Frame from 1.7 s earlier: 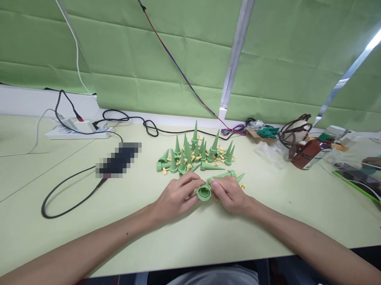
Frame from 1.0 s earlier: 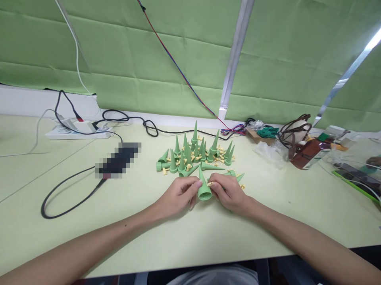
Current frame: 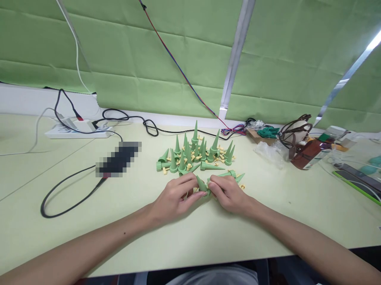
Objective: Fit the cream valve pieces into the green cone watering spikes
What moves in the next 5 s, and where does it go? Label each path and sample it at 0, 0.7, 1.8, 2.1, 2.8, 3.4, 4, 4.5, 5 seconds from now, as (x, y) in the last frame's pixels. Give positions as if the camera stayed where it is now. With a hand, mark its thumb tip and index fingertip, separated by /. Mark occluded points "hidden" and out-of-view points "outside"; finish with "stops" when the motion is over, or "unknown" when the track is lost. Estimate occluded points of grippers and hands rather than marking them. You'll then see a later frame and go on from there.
cream valve piece: (208, 181) hidden (207, 188) (208, 187) (206, 182) (208, 186) (209, 190) (204, 195) (204, 195)
left hand: (203, 192)/(197, 198) (202, 194)/(205, 191) (209, 189)/(201, 197) (207, 187)/(199, 196) (205, 193)/(201, 198) (201, 179)/(201, 187) (201, 177)/(199, 190) (204, 179)/(196, 191) (203, 178)/(202, 192)
right hand: (209, 183)/(219, 193) (208, 180)/(220, 192) (208, 183)/(217, 195) (209, 188)/(218, 197) (208, 183)/(216, 194) (206, 183)/(218, 193) (203, 191)/(215, 197) (201, 195)/(206, 202) (200, 196)/(204, 199)

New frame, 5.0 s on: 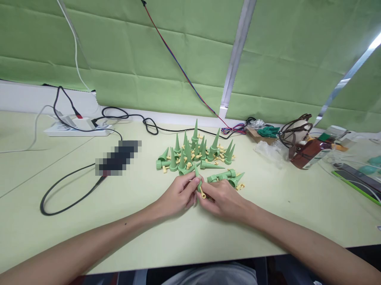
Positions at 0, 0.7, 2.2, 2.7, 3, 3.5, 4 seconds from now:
green cone watering spike: (199, 180) (199, 181) (212, 195) stops
cream valve piece: (203, 194) (203, 193) (199, 187) hidden hidden hidden hidden
left hand: (203, 177)/(201, 190) (202, 176)/(196, 190) (195, 174)/(189, 177) (195, 175)/(191, 184) (198, 181)/(195, 190) (197, 180)/(197, 189) (195, 178)/(194, 188)
right hand: (200, 195)/(203, 198) (197, 195)/(209, 203) (200, 186)/(200, 189) (205, 180)/(201, 182) (206, 180)/(201, 182) (206, 181)/(201, 181) (208, 179)/(203, 179)

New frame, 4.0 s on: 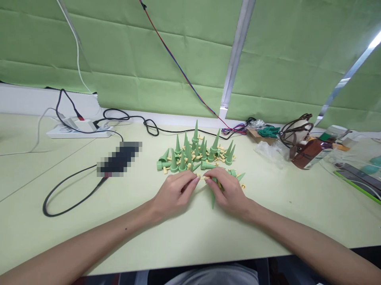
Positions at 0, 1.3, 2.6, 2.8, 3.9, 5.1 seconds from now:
green cone watering spike: hidden (190, 175) (190, 173) (191, 176) (191, 181) (193, 188)
left hand: (196, 179)/(195, 188) (196, 177)/(196, 173) (199, 176)/(199, 175) (199, 178)/(202, 176) (198, 181)/(203, 180) (194, 184)/(204, 185)

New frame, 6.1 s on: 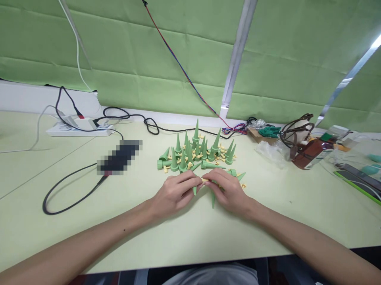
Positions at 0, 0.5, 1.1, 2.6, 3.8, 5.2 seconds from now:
green cone watering spike: (195, 189) (194, 186) (191, 176) stops
left hand: (194, 186)/(204, 186) (198, 185)/(205, 184) (199, 178)/(199, 181) stops

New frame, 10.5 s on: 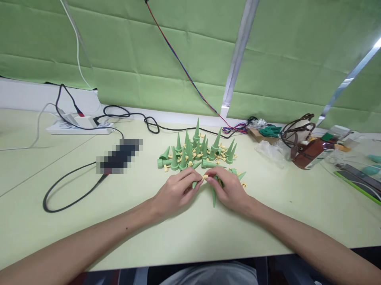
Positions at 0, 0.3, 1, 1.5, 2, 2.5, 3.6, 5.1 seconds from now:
green cone watering spike: (195, 184) (195, 185) (193, 180) (193, 181) (194, 181) (195, 180) (195, 173) (195, 166)
cream valve piece: (205, 177) (205, 178) (205, 180) (205, 181) (205, 180) (206, 184) (201, 175) (200, 169)
left hand: (200, 182)/(204, 184) (200, 184)/(203, 186) (201, 182)/(202, 185) (201, 183)/(202, 186) (202, 183)/(202, 186) (203, 184)/(202, 182) (198, 177)/(199, 170) (198, 183)/(200, 179)
right hand: (209, 178)/(206, 179) (208, 178)/(205, 180) (208, 178)/(207, 183) (208, 179)/(208, 186) (207, 178)/(209, 186) (210, 176)/(208, 182) (209, 176)/(205, 174) (219, 162)/(216, 164)

